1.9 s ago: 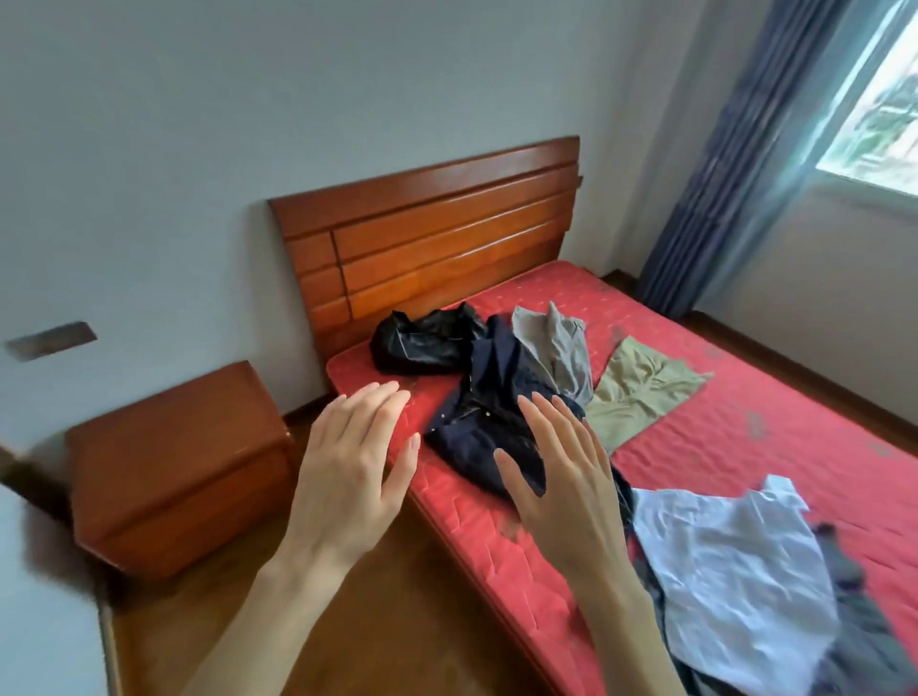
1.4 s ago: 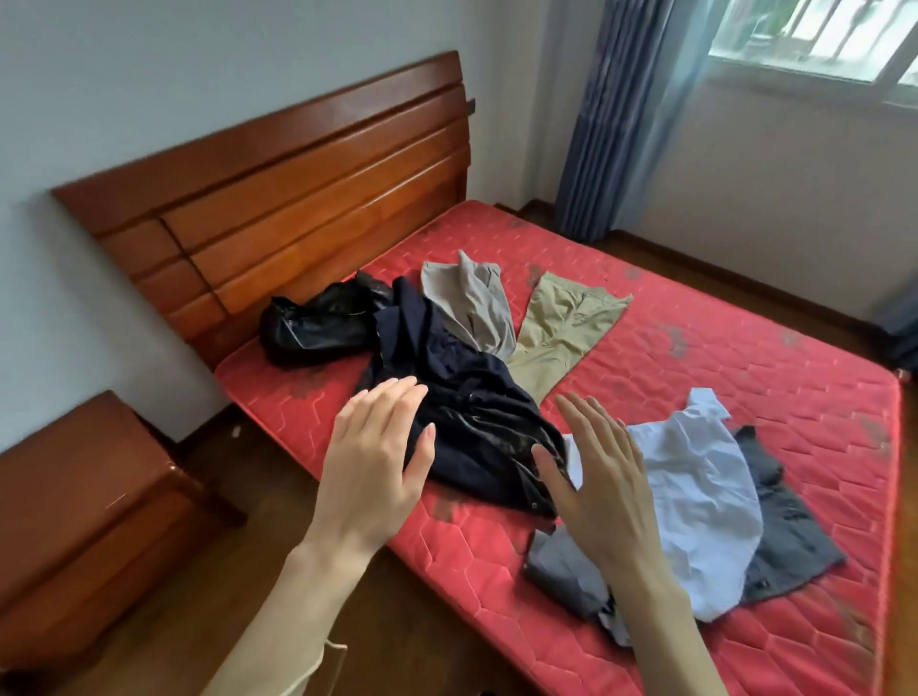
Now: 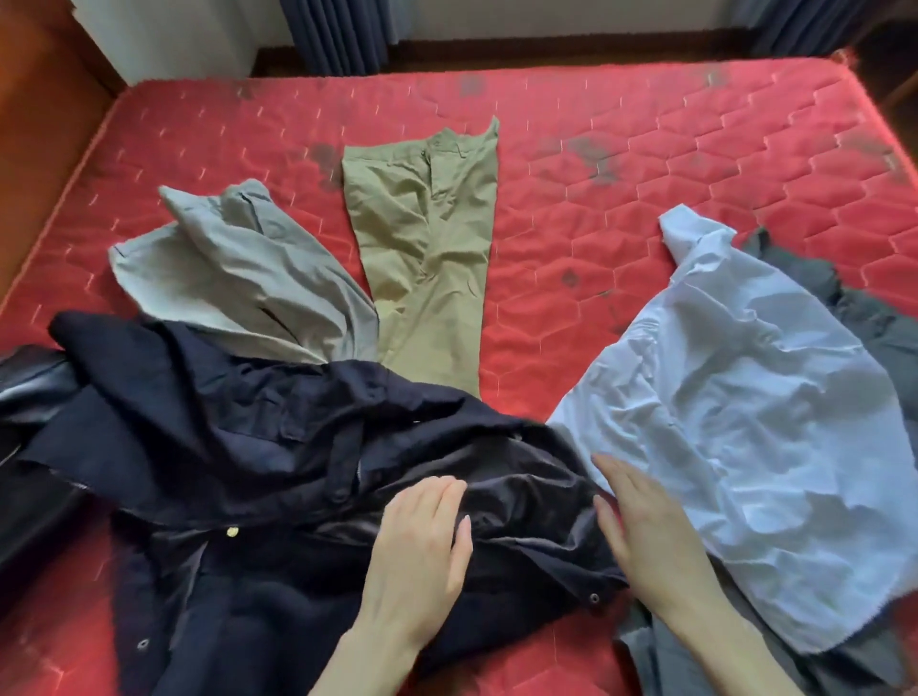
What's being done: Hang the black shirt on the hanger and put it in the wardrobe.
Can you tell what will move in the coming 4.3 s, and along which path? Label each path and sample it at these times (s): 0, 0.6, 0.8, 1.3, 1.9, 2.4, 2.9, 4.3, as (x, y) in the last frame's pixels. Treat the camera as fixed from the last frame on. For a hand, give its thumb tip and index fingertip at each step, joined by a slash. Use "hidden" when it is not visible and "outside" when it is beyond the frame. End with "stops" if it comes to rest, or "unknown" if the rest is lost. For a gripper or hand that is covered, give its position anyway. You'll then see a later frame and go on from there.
black collared shirt jacket: (308, 495) (342, 468) (332, 477) (397, 499) hidden hidden hidden hidden
left hand: (469, 524)/(467, 488) (447, 449)/(466, 437) (448, 435)/(462, 434) (382, 490)/(409, 429) unknown
right hand: (596, 508)/(593, 465) (594, 483)/(596, 485) (573, 492)/(577, 493) (633, 452)/(645, 482) unknown

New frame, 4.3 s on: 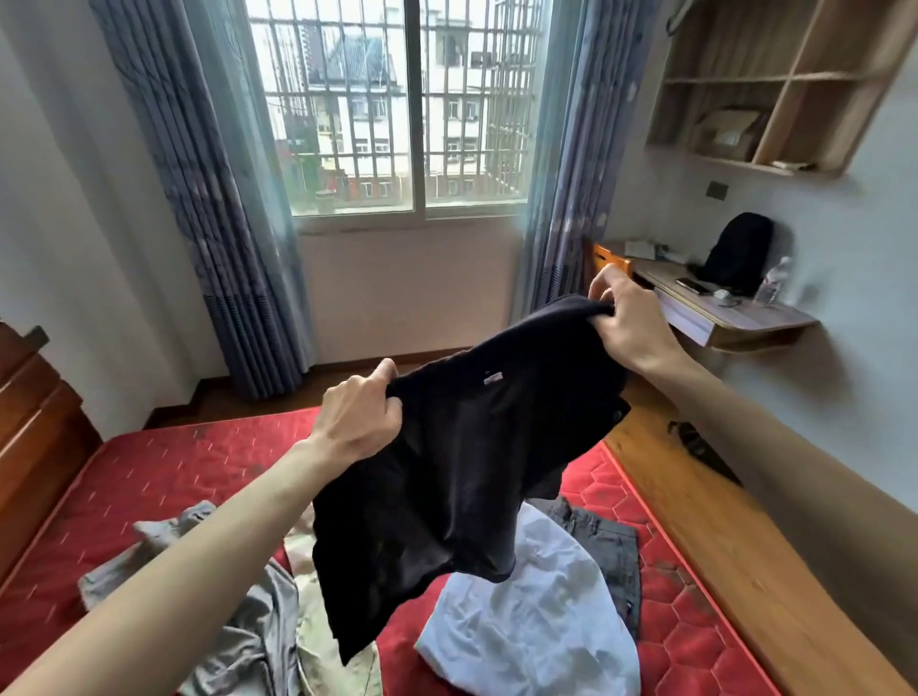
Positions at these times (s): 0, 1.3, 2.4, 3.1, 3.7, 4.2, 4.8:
black collared shirt jacket: (459, 459) outside hidden hidden hidden hidden hidden
left hand: (387, 401)/(390, 382) (675, 570)/(639, 530) unknown
right hand: (596, 313)/(592, 300) outside unknown

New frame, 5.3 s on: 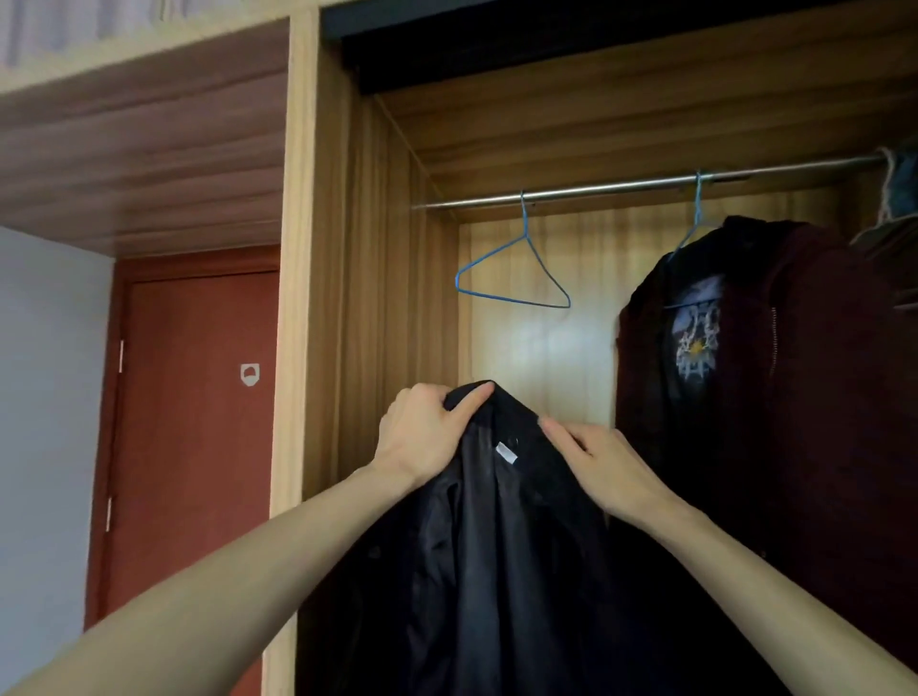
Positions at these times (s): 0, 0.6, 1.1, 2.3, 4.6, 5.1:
black collared shirt jacket: (495, 567) (427, 466) (435, 499) outside outside outside
blue wire hanger: (516, 268) (513, 257) (515, 243) (770, 561) outside outside
left hand: (489, 379)/(445, 429) (447, 324)/(414, 363) (455, 352)/(425, 391) (473, 420)/(418, 464) (462, 605)/outside outside
right hand: (542, 415)/(558, 469) (449, 261)/(472, 266) (506, 254)/(498, 255) (725, 499)/(706, 525) outside outside

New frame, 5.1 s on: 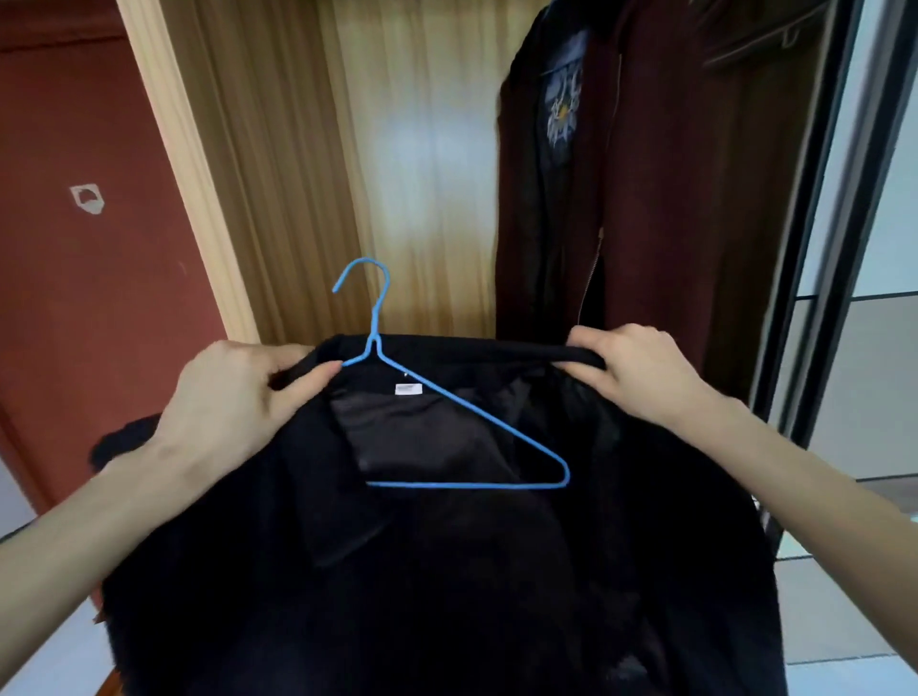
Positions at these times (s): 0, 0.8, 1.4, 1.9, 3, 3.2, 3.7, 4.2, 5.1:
black collared shirt jacket: (452, 538) (463, 553) (531, 568) (595, 556) (557, 542) (565, 529) (564, 496) (559, 487) (562, 250)
blue wire hanger: (402, 409) (485, 376) (498, 404) (584, 375) (555, 376) (560, 363) (537, 319) (554, 325) (540, 94)
left hand: (334, 364)/(316, 383) (419, 346)/(398, 339) (397, 455)/(401, 445) (399, 391)/(381, 442) (516, 382)/(490, 387) (498, 363)/(464, 387) (460, 331)/(429, 344) (494, 325)/(497, 299) (487, 103)/(454, 134)
right hand: (555, 360)/(570, 356) (548, 383)/(548, 381) (588, 385)/(594, 385) (671, 361)/(689, 380) (624, 377)/(630, 394) (620, 360)/(656, 389) (704, 312)/(766, 338) (625, 371)/(600, 317) (588, 101)/(585, 87)

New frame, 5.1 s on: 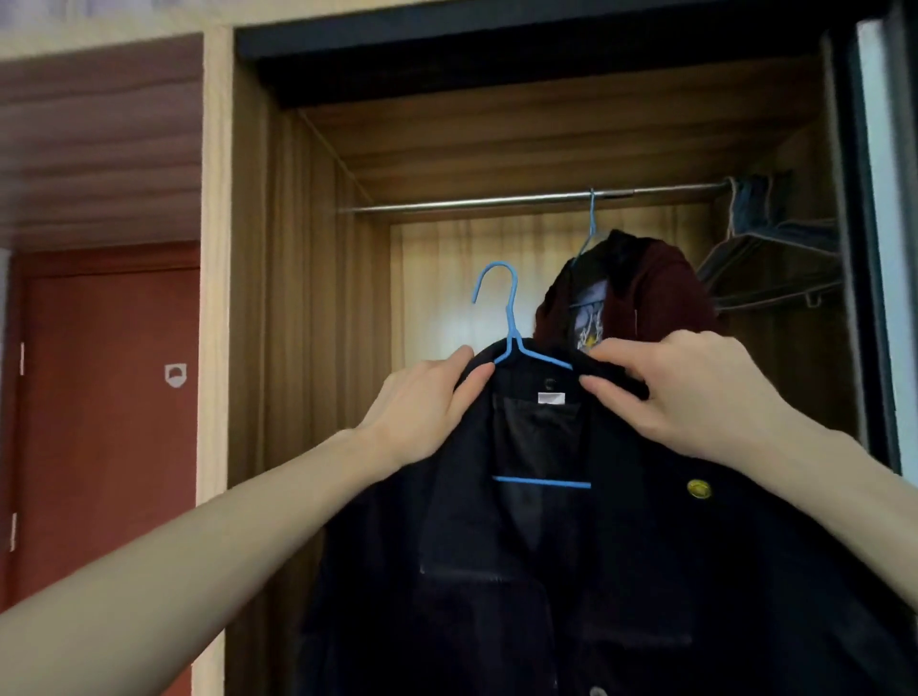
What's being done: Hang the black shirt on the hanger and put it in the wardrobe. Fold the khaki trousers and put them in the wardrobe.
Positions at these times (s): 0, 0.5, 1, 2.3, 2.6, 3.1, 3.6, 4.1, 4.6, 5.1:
black collared shirt jacket: (552, 552) (494, 373) (484, 332) (463, 360) (455, 384) (401, 474) (401, 474) (401, 474) (401, 474) hidden
blue wire hanger: (524, 385) (475, 245) (458, 217) (449, 251) (444, 256) (402, 270) (402, 270) hidden hidden hidden
left hand: (488, 366)/(458, 387) (454, 228)/(440, 251) (456, 234)/(443, 225) (441, 276)/(440, 277) (436, 305)/(432, 297) (391, 407)/(392, 379) (365, 691)/(377, 602) outside unknown
right hand: (584, 380)/(584, 361) (511, 220)/(513, 199) (486, 202)/(496, 196) (458, 262)/(471, 267) (447, 284)/(461, 258) (427, 404)/(455, 364) (458, 677)/(521, 595) outside unknown

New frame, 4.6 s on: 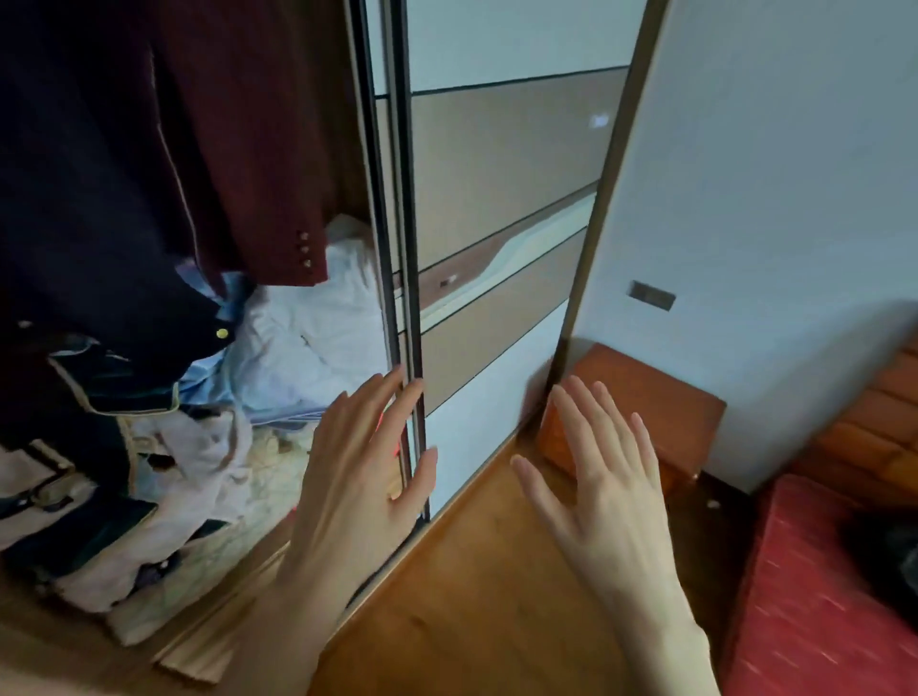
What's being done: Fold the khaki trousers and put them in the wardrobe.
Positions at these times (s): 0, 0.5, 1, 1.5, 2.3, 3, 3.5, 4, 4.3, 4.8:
left hand: (433, 444)/(417, 384) (736, 467)/(711, 410) outside outside outside outside outside outside outside outside
right hand: (519, 453)/(555, 385) (812, 498)/(871, 455) outside outside outside outside outside outside outside outside

